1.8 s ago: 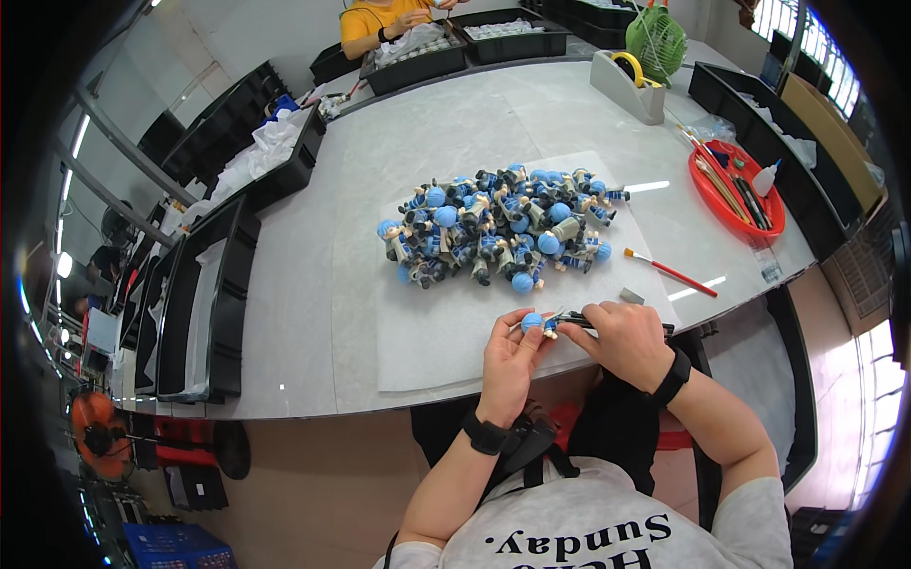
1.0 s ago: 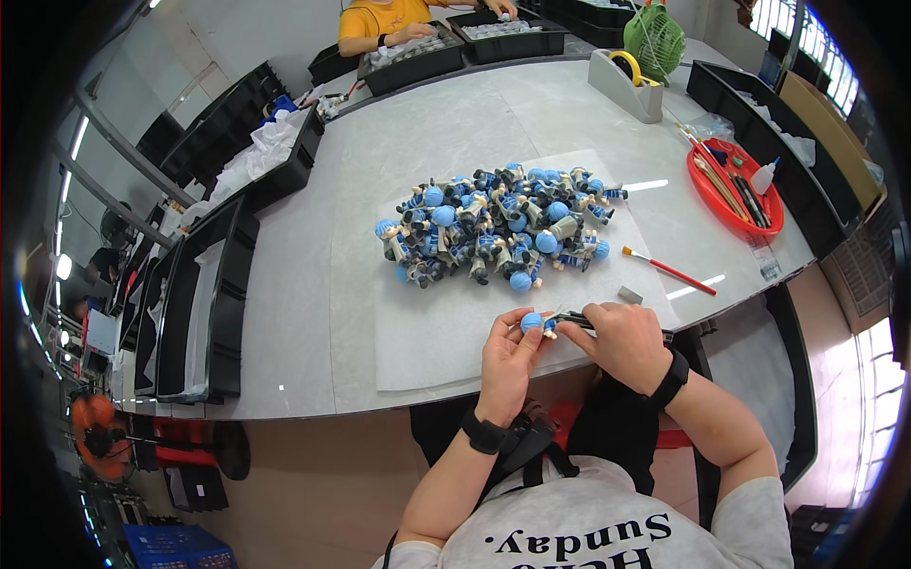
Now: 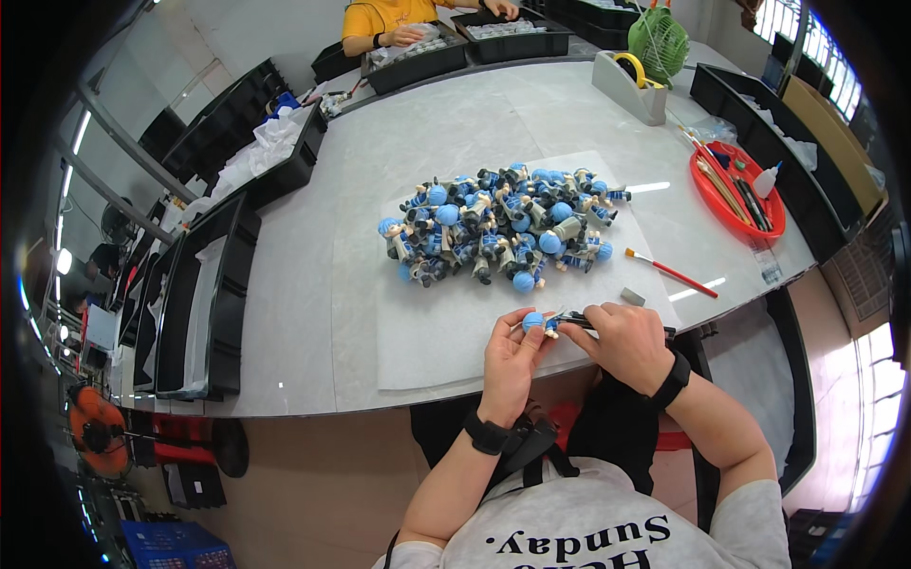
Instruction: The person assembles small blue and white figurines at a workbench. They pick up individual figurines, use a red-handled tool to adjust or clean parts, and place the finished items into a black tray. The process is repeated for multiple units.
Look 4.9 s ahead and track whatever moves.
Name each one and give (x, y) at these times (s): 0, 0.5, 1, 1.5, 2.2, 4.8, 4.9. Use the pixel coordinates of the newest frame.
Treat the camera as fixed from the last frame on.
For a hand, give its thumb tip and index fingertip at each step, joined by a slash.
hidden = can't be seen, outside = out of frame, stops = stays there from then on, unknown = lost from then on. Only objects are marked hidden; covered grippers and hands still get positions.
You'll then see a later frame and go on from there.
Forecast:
blue-haired figurine: (544, 326) (544, 326) (545, 326) (547, 322) (559, 324) (682, 274) (683, 272)
black utility knife: (606, 324) (606, 324) (608, 324) (669, 235) (662, 242) stops
right hand: (569, 328)/(601, 329) (570, 330)/(600, 329) (571, 330)/(601, 329) (651, 239)/(652, 238) (571, 346)/(562, 317) (693, 292)/(679, 277) (697, 291)/(684, 277)

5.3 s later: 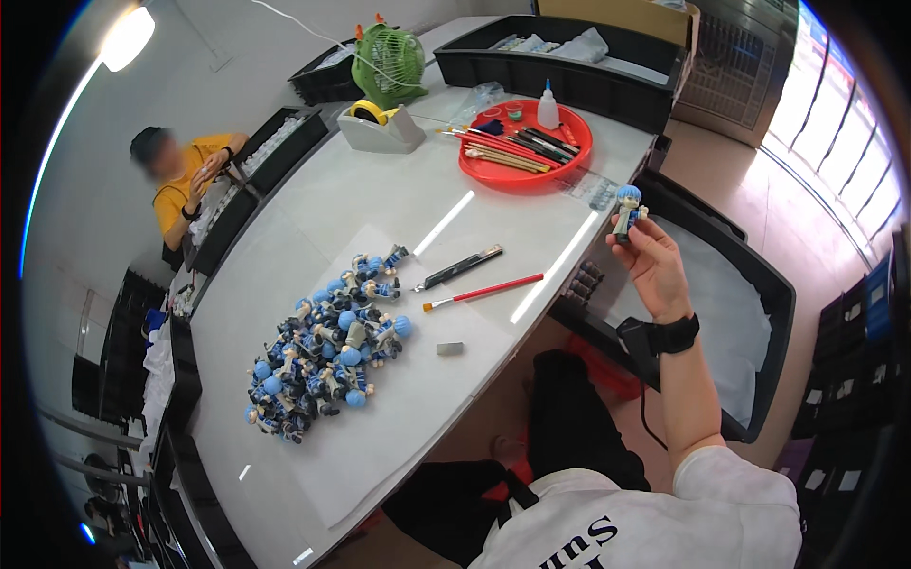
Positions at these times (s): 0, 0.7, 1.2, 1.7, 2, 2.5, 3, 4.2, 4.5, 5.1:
blue-haired figurine: (260, 415) (260, 415) (260, 415) (260, 415) (260, 415) (263, 417) (266, 420) (371, 432) stops
left hand: outside (392, 440)/(377, 426) (396, 441)/(382, 429) (406, 431)/(390, 424) (414, 421)/(398, 417) (244, 391)/(242, 385) (272, 415)/(260, 400) (363, 439)/(352, 418) stops
right hand: (635, 229)/(625, 214) (608, 266)/(611, 267) (598, 264)/(605, 266) (607, 261)/(616, 254) (632, 225)/(635, 215) (421, 393)/(408, 375) (392, 425)/(381, 411) (398, 446)/(377, 423) (397, 445)/(379, 422) (397, 442)/(378, 415)

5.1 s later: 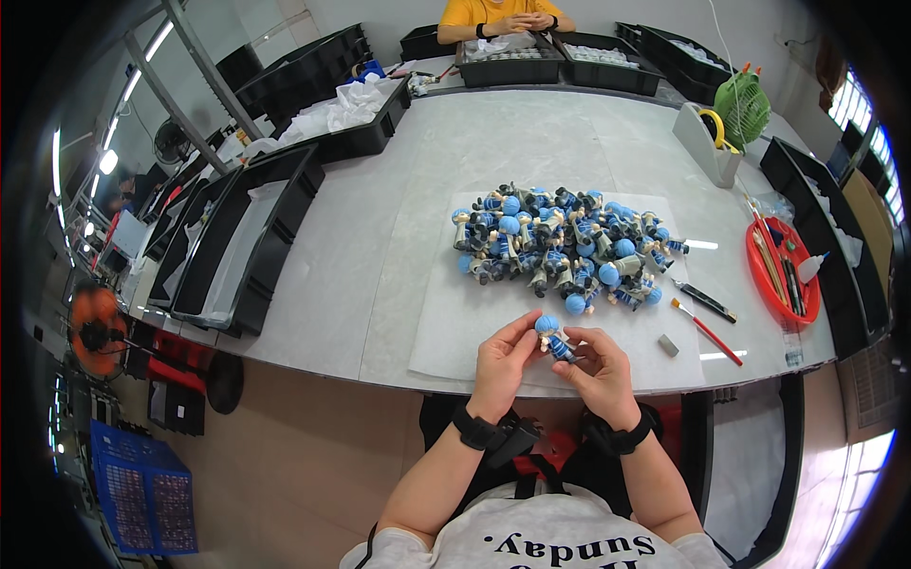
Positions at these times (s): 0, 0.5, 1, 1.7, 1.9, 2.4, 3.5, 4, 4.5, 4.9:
blue-haired figurine: (554, 339) (554, 339) (553, 338) (541, 338) (537, 341) (536, 340) (550, 344) (550, 344) (548, 348) (798, 372)
left hand: (533, 331)/(538, 312) (537, 331)/(536, 317) (532, 326)/(533, 321) (520, 325)/(529, 312) (518, 327)/(531, 311) (517, 325)/(527, 314) (545, 338)/(541, 319) (557, 370)/(537, 322) (550, 368)/(532, 320) (524, 351)/(515, 322)
right hand: (557, 366)/(566, 332) (562, 359)/(572, 329) (563, 358)/(572, 330) (566, 359)/(576, 340) (581, 350)/(590, 354) (573, 352)/(590, 358) (567, 354)/(572, 346) (575, 347)/(567, 341) (565, 360)/(564, 341) (794, 384)/(798, 373)

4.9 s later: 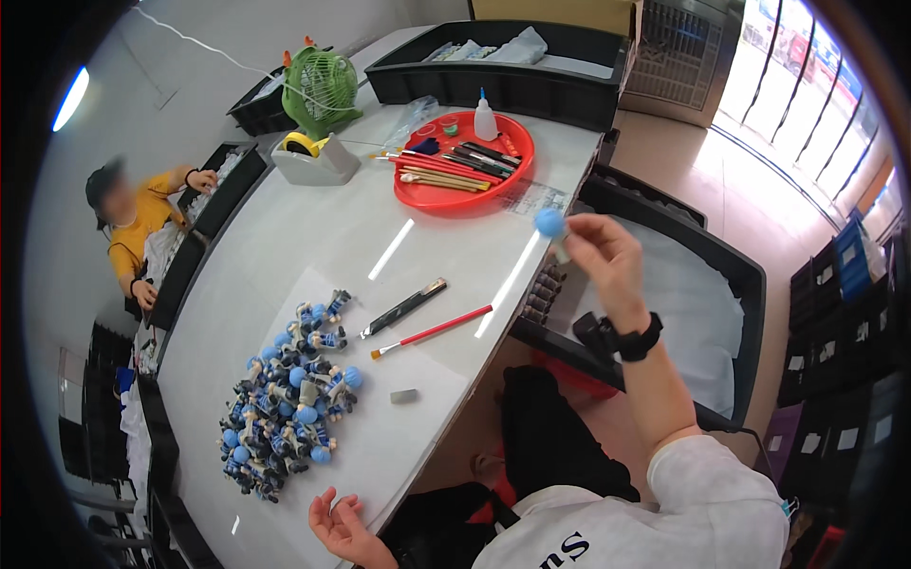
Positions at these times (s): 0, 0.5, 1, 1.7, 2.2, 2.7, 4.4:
blue-haired figurine: (555, 235) (561, 263) hidden hidden hidden hidden hidden
blue-haired figurine: hidden hidden hidden hidden (237, 478) (322, 521) (326, 500)
left hand: (340, 508)/(316, 497) (342, 508)/(320, 498) (358, 505)/(336, 496) (223, 481)/(217, 469) (233, 457)/(232, 450) (311, 508)/(305, 489) (320, 493)/(318, 475)
right hand: (567, 245)/(561, 228) (564, 259)/(567, 259) (563, 258)/(564, 254) (391, 445)/(370, 411) (356, 493)/(338, 479) (358, 516)/(329, 488) (439, 322)/(423, 317)

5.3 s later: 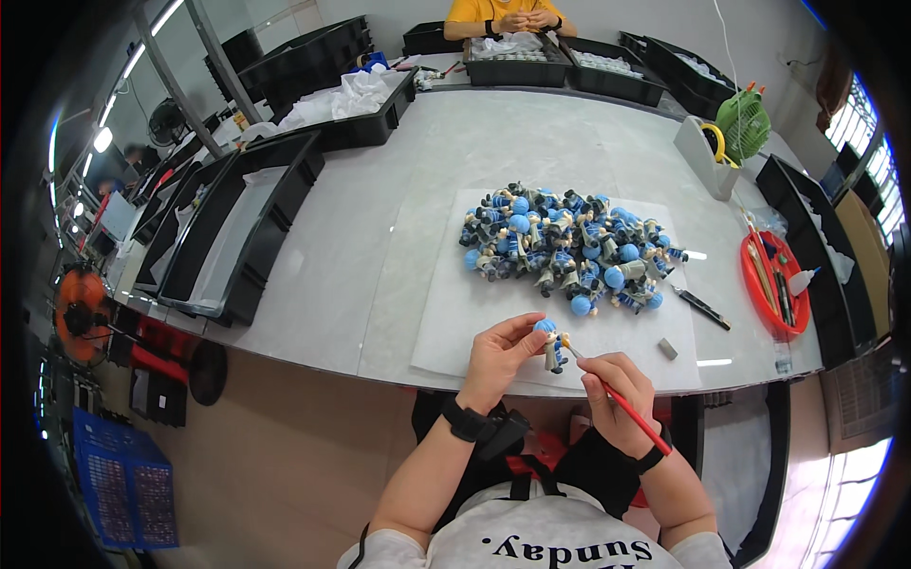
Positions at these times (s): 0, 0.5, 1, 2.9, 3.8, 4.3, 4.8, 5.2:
red-handled brush: (615, 395) (622, 402) (748, 338) (705, 344) stops
left hand: (541, 333)/(544, 315) (539, 331)/(545, 314) (523, 329)/(530, 317) (520, 328)/(533, 308) (526, 330)/(533, 317) stops
right hand: (584, 378)/(584, 360) (585, 382)/(585, 369) (746, 332)/(747, 314) (568, 359)/(567, 328) (572, 360)/(567, 333) (573, 360)/(569, 333) (557, 375)/(573, 330) (555, 365)/(563, 333)

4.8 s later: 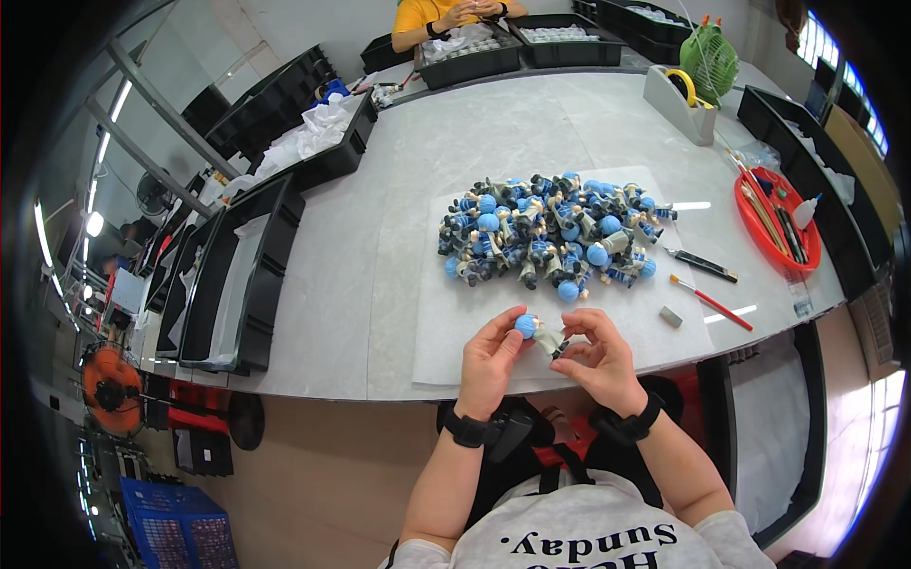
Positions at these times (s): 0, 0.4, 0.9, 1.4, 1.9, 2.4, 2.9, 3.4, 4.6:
blue-haired figurine: (541, 336) (542, 335) (540, 337) (545, 335) (623, 333) (793, 353) hidden hidden hidden
left hand: (518, 332)/(523, 309) (518, 333)/(521, 309) (540, 343)/(532, 312) (537, 348)/(534, 312) (528, 346)/(519, 314) (527, 345)/(522, 329) (527, 351)/(523, 335) (536, 352)/(537, 337) (483, 229)/(497, 212)
right hand: (556, 367)/(563, 318) (552, 357)/(556, 323) (553, 357)/(556, 322) (561, 348)/(561, 316) (646, 348)/(649, 311) (791, 358)/(793, 357) (753, 346)/(755, 349) (772, 346)/(776, 341) (549, 348)/(546, 334)

